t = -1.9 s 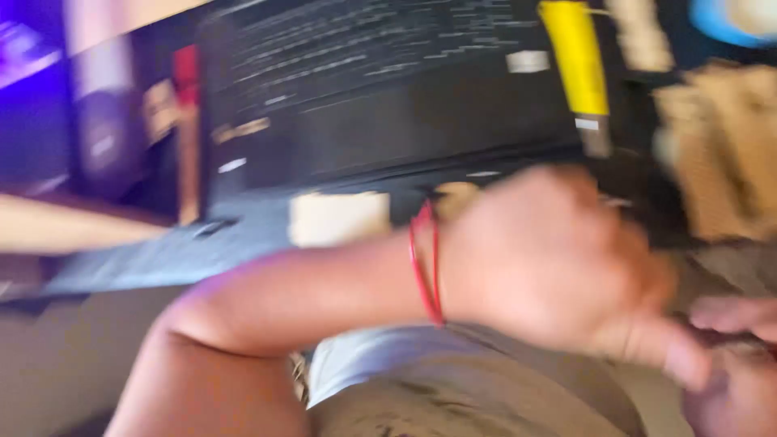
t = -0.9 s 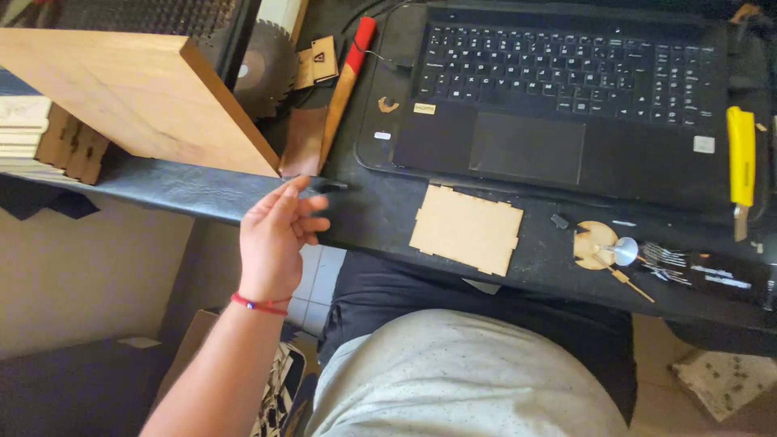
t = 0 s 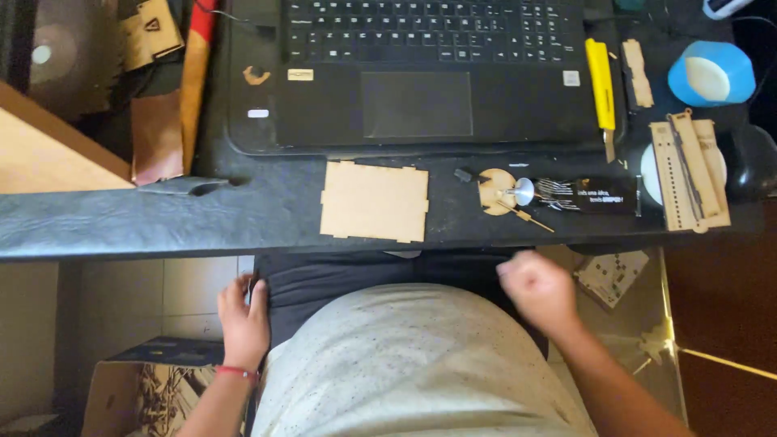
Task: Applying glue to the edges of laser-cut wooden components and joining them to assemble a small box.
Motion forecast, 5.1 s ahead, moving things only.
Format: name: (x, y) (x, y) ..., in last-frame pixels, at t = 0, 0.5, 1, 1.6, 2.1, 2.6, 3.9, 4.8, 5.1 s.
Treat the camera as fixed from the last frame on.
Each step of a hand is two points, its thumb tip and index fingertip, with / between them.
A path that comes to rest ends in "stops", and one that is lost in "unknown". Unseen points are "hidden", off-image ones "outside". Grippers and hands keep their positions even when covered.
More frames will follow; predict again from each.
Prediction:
long wooden strip with ring tip: (694, 164) (694, 164) (694, 164) (694, 164) (694, 164) (700, 150) (709, 158) (710, 149) (702, 153)
left hand: (261, 286)/(257, 282) (399, 259)/(376, 247) (360, 244)/(356, 225) (342, 232)/(352, 228) (346, 226)/(349, 221) stops
right hand: (503, 276)/(514, 286) (533, 300)/(542, 281) (469, 284)/(457, 254) (480, 298)/(468, 282) (569, 260)/(570, 250) (696, 195)/(707, 178) (696, 184)/(700, 176) (728, 169)/(717, 177) (705, 193)/(697, 198)

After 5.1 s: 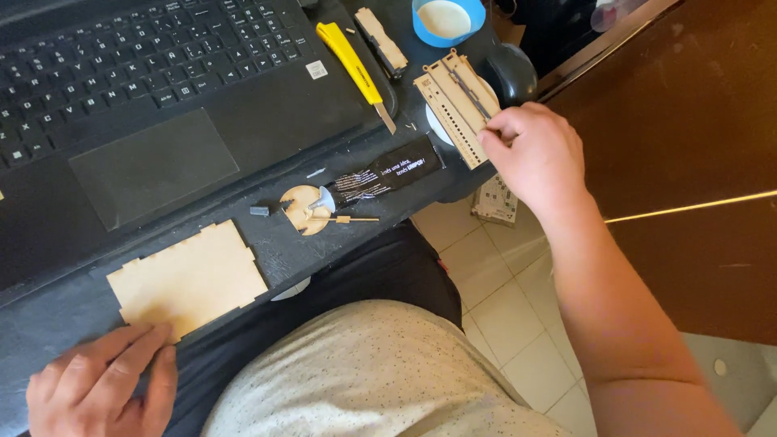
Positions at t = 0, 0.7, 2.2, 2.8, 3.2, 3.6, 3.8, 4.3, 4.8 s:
short notched wooden side piece: hidden hidden hidden (474, 85) (468, 83) (276, 330) (250, 338) (232, 345) (206, 355)
long wooden strip with ring tip: (464, 100) (449, 96) (451, 109) stops
left hand: (162, 331)/(165, 332) (166, 340)/(165, 330) (164, 338)/(163, 330) (160, 338)/(164, 328) (178, 353)/(161, 337) (261, 391)/(275, 368) (237, 369)/(264, 374) (234, 369)/(242, 366) (195, 372)/(210, 376)
right hand: (487, 131)/(485, 137) (480, 137)/(487, 133) (477, 127)/(484, 130) (487, 110)/(493, 111) (488, 115)/(490, 110) (328, 343)/(326, 340) (287, 367)/(291, 367) (265, 379)/(255, 383) (255, 391)/(250, 384)

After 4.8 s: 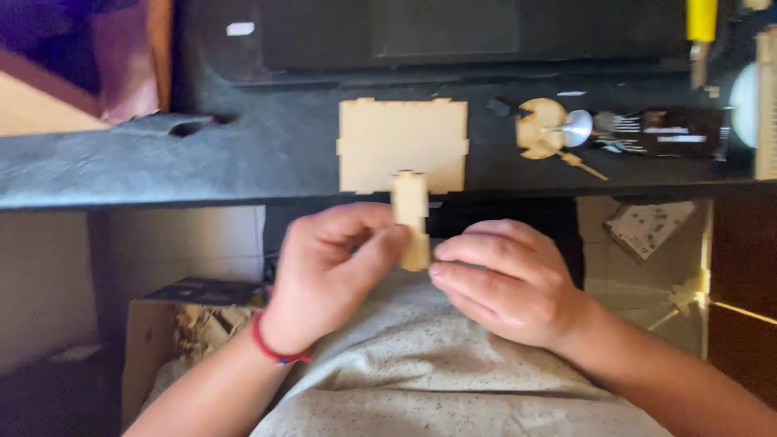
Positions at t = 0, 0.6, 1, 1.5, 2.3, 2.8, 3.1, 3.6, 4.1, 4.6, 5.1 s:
short notched wooden side piece: (410, 220) (307, 161) (302, 157) (372, 193) (503, 227) (477, 238) (470, 239) (453, 243) (441, 242) stops
left hand: (397, 229)/(404, 240) (295, 178)/(290, 147) (290, 179)/(287, 148) (352, 211)/(355, 196) (471, 232)/(478, 224) (447, 244)/(462, 232) (438, 243)/(452, 233) (424, 249)/(437, 237) (410, 250)/(423, 238) stops
right hand: (436, 276)/(437, 268) (580, 185)/(593, 169) (596, 180)/(596, 183) (588, 182)/(581, 177) (583, 181)/(559, 192) (584, 191)/(574, 190) (581, 186)/(578, 178) (566, 189)/(572, 178) (573, 182)/(569, 178) stops

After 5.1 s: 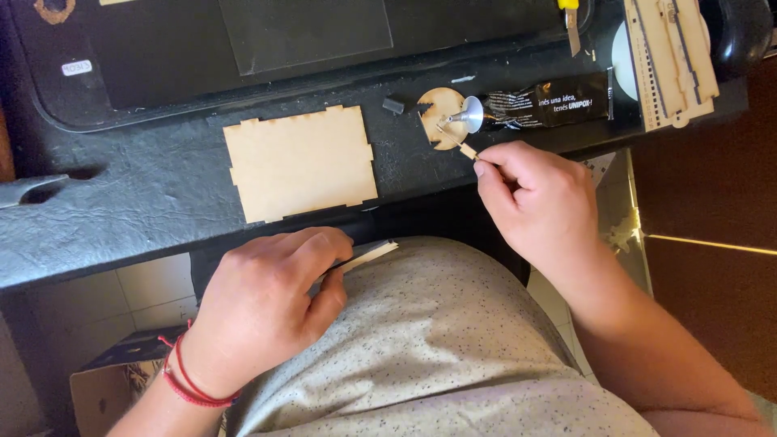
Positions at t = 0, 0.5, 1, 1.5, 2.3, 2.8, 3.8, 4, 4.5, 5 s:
short notched wooden side piece: (359, 259) (359, 258) (357, 234) (385, 215) (387, 212) (389, 213) (392, 222) (393, 224) stops
thin wooden glue applicator stick: (467, 151) (466, 149) (481, 140) (495, 182) (450, 204) (450, 206) (467, 193) (476, 192) (475, 195) (472, 204)
left hand: (329, 274)/(341, 260) (331, 274)/(340, 260) (342, 256)/(341, 238) (372, 247)/(377, 244) (375, 247)/(377, 241) (377, 250)/(376, 242) (381, 256)/(384, 256) stops
right hand: (485, 164)/(483, 164) (487, 160)/(474, 173) (502, 157)/(481, 174) (506, 191)/(494, 199) (464, 204)/(468, 205) (468, 204)/(473, 205) (479, 189)/(488, 194) (487, 193)/(495, 196) (485, 190)/(494, 194) (481, 205)/(490, 205)

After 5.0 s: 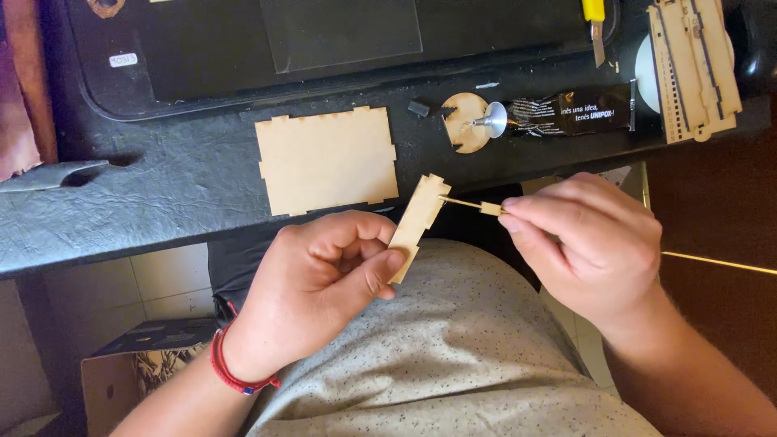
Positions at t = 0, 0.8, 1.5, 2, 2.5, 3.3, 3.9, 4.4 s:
short notched wooden side piece: (415, 227) (419, 230) (417, 229) (402, 226) (397, 228) (394, 223) (369, 201) (379, 193)
thin wooden glue applicator stick: (490, 209) (492, 211) (493, 204) (505, 163) (492, 154) (562, 127) (515, 160) (501, 183)
left hand: (400, 259)/(402, 261) (403, 260)/(407, 261) (400, 259)/(404, 259) (388, 253)/(389, 256) (381, 254)/(386, 259) (379, 250)/(381, 256) (358, 230)/(355, 234) (367, 220)/(361, 218)
right hand: (499, 209)/(508, 210) (500, 206)/(508, 204) (514, 207)/(515, 211) (523, 172)/(517, 186) (510, 163)/(509, 180) (580, 138)/(579, 137) (533, 169)/(529, 173) (520, 193)/(511, 195)

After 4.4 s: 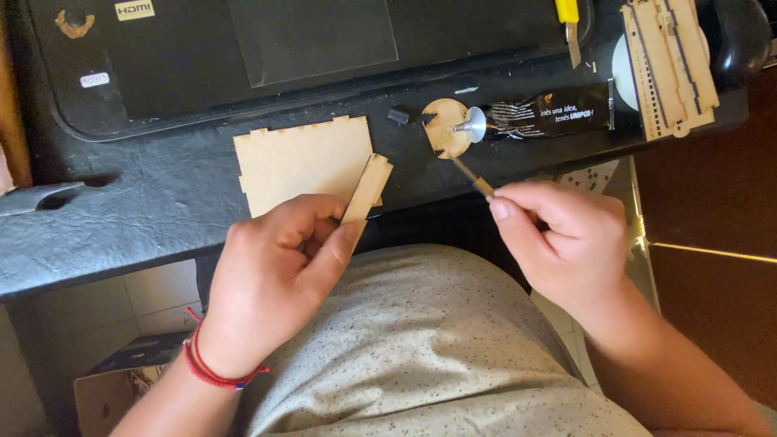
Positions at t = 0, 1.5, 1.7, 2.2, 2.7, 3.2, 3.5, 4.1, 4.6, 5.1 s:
short notched wooden side piece: (362, 202) (380, 217) (381, 218) (382, 225) (387, 228) (390, 232) (390, 231) (369, 223) (312, 222) (316, 220)
thin wooden glue applicator stick: (483, 187) (454, 195) (455, 196) (469, 196) (486, 194) (478, 206) (477, 205) (488, 172) (478, 154) (479, 158)
left hand: (350, 229)/(345, 227) (363, 245)/(360, 251) (364, 246)/(362, 251) (354, 241)/(360, 252) (355, 242)/(366, 250) (358, 243)/(369, 249) (358, 243)/(369, 249) (349, 245)/(354, 249) (314, 242)/(309, 242) (309, 230)/(308, 232)
right hand: (502, 196)/(494, 198) (471, 202)/(473, 198) (471, 200)/(475, 197) (481, 192)/(487, 194) (496, 188)/(506, 185) (493, 197)/(500, 194) (491, 197)/(499, 195) (505, 177)/(506, 179) (494, 164)/(491, 166) (495, 170)/(490, 172)

